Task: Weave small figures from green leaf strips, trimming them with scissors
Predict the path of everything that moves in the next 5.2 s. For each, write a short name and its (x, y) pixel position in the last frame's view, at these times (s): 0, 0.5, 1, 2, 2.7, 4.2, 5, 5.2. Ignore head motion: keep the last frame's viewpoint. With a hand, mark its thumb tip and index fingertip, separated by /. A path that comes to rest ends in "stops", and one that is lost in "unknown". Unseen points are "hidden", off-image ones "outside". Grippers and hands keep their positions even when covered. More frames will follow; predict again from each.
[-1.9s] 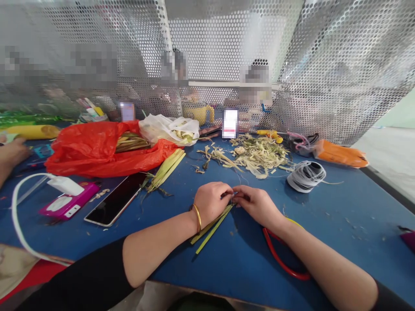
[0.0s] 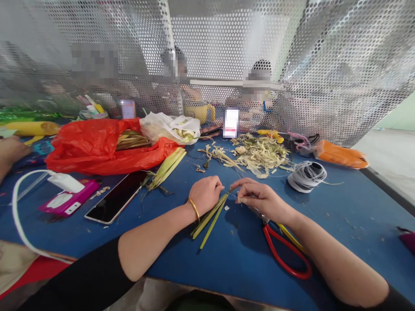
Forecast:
bunch of green leaf strips: (216, 212) (218, 214) (217, 217) (221, 220) (221, 220) (220, 218) (223, 215) (223, 214)
left hand: (221, 186)/(220, 190) (231, 182)/(227, 189) (231, 186)/(223, 193) (236, 205)/(237, 203) (238, 196)/(235, 198) (230, 193)/(235, 193) (235, 192)/(234, 196) (235, 191)/(234, 195)
right hand: (240, 200)/(242, 206) (234, 198)/(237, 203) (234, 203)/(237, 207) (236, 197)/(240, 204) (236, 199)/(236, 203) (235, 197)/(232, 193) (235, 195)/(234, 197) (237, 193)/(236, 196)

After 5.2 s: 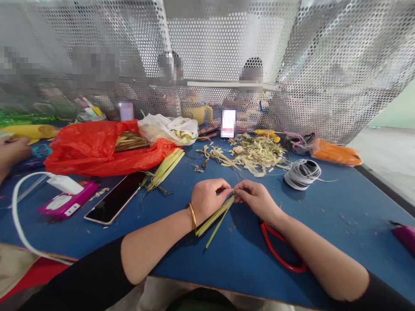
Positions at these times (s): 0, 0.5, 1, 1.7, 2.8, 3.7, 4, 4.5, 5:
bunch of green leaf strips: (221, 212) (222, 208) (222, 206) (219, 207) (222, 198) (212, 150) (210, 144) (206, 144) (209, 148)
scissors with red and yellow handles: (268, 231) (268, 231) (268, 231) (268, 231) (268, 231) (265, 220) (257, 207) (234, 171) (237, 177)
left hand: (232, 189)/(231, 193) (230, 187)/(231, 191) (228, 185)/(228, 190) (229, 180)/(225, 186) (242, 186)/(239, 188) (228, 148)/(224, 153) (223, 142)/(217, 151) (214, 141)/(212, 152) (216, 145)/(213, 156)
right hand: (234, 191)/(234, 194) (234, 188)/(232, 185) (237, 186)/(237, 189) (235, 187)/(238, 194) (248, 175)/(248, 182) (278, 234)/(266, 221) unknown

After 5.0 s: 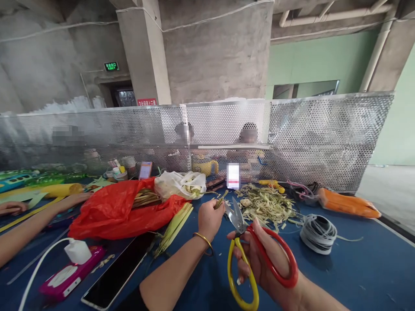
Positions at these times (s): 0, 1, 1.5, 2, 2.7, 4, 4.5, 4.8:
bunch of green leaf strips: (217, 205) (221, 211) (234, 236) (262, 205) (254, 212) (244, 231) (248, 227) (250, 228)
scissors with red and yellow handles: (247, 240) (261, 231) (262, 261) stops
left hand: (224, 202)/(222, 214) (236, 213)/(233, 213) (242, 214)/(248, 216) (249, 223)/(251, 219) (265, 233)/(259, 241) (242, 212)/(244, 213) (256, 228)/(257, 230) (257, 228)/(259, 233)
right hand: (257, 219)/(232, 235) (253, 229)/(260, 232) (254, 227)/(247, 221) (260, 212)/(268, 221) (255, 215)/(264, 226) (251, 242)/(242, 241) (252, 217)/(253, 221) (255, 218)/(254, 217)

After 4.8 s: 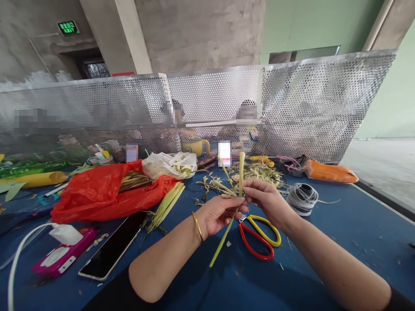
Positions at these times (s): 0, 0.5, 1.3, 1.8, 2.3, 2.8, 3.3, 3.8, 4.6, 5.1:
bunch of green leaf strips: (238, 199) (239, 201) (237, 198) (235, 201) (242, 202) (239, 202) (240, 203) (228, 193) stops
left hand: (245, 199)/(247, 203) (240, 194)/(245, 203) (238, 189)/(242, 201) (239, 190)/(244, 206) (244, 205)/(248, 203) (245, 202)/(248, 205) (243, 206)/(248, 204) (235, 193)/(236, 194) (236, 197)/(237, 198) (234, 194)/(237, 194)
right hand: (243, 190)/(242, 189) (244, 192)/(244, 193) (243, 191)/(242, 194) (239, 197)/(239, 203) (244, 187)/(248, 195) (240, 191)/(245, 199) (243, 190)/(245, 195) (233, 204)/(240, 216) (248, 207)/(249, 218) (241, 210)/(239, 221)

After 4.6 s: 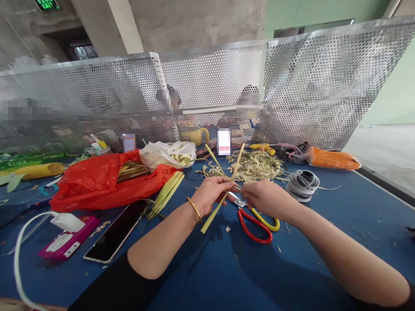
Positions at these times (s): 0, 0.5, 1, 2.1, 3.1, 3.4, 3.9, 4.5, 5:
bunch of green leaf strips: (230, 182) (229, 183) (237, 189) (231, 184) (232, 181) (237, 179) (241, 177) (230, 176) (238, 185)
left hand: (236, 184)/(236, 186) (233, 182)/(237, 182) (244, 191)/(248, 193) (235, 184)/(239, 184) (236, 182)/(242, 181) (241, 182)/(242, 184) (241, 190)/(249, 183) (232, 178)/(233, 178) (245, 190)/(247, 193)
right hand: (248, 195)/(249, 205) (240, 198)/(239, 208) (239, 179)/(242, 187) (242, 186)/(240, 187) (243, 184)/(239, 186) (239, 180)/(241, 185) (243, 179)/(244, 181) (241, 194)/(229, 193) (245, 179)/(247, 187)

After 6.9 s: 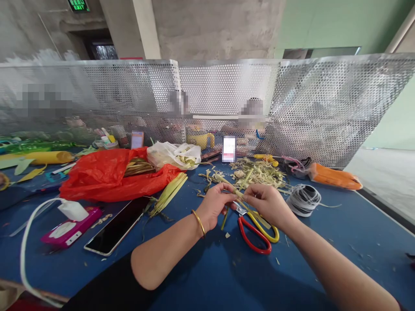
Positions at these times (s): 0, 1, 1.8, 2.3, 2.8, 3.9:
bunch of green leaf strips: (239, 200) (244, 207) (250, 224) (240, 201) (234, 195) (230, 187)
left hand: (238, 198)/(232, 192) (245, 210)/(245, 208) (260, 216)/(254, 226) (249, 200)/(247, 207) (239, 191)/(239, 195) (230, 183)/(234, 187)
right hand: (244, 196)/(248, 203) (241, 196)/(246, 204) (255, 180)/(255, 185) (247, 183)/(247, 192) (259, 180)/(257, 186) (241, 193)/(243, 192)

